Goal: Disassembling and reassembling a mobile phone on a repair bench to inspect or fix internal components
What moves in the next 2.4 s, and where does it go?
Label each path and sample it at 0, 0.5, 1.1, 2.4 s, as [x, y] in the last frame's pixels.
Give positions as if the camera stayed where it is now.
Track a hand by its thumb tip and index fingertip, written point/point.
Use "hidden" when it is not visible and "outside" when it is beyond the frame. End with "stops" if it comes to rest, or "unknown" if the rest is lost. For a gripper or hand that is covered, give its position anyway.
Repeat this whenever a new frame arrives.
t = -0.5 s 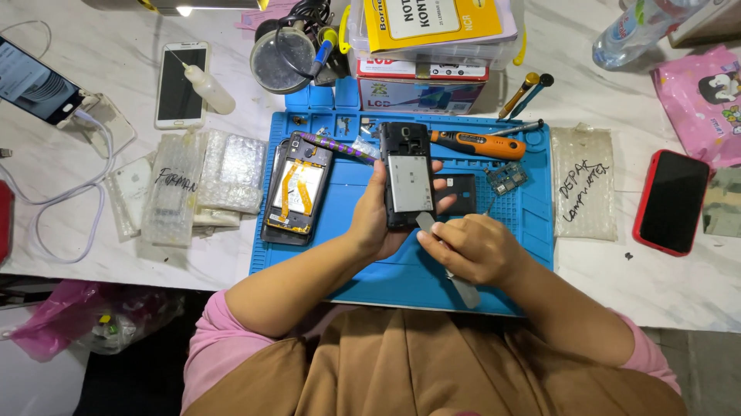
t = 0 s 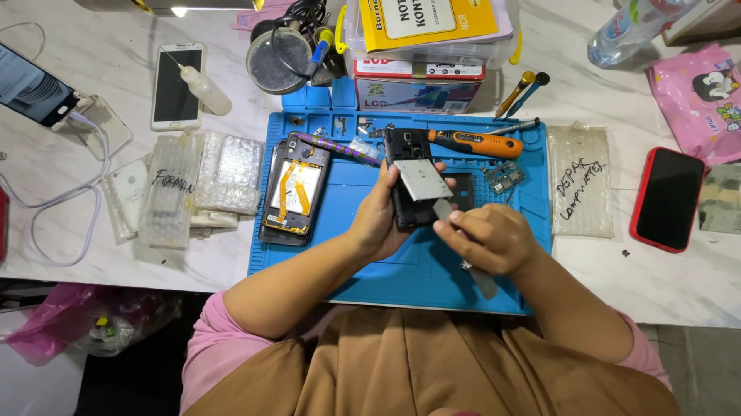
black phone with open back: [411, 177] [418, 176] [426, 177] [441, 188]
silver phone battery: [423, 179] [419, 191] [427, 194] [437, 208]
flat metal pry tool: [465, 251] [457, 254] [469, 246] [473, 223]
left hand: [396, 166]/[408, 146] [402, 171]/[419, 149] [428, 188]/[426, 149] [427, 198]/[430, 164]
right hand: [460, 228]/[438, 228] [448, 228]/[430, 232] [445, 214]/[442, 215] [432, 233]/[443, 232]

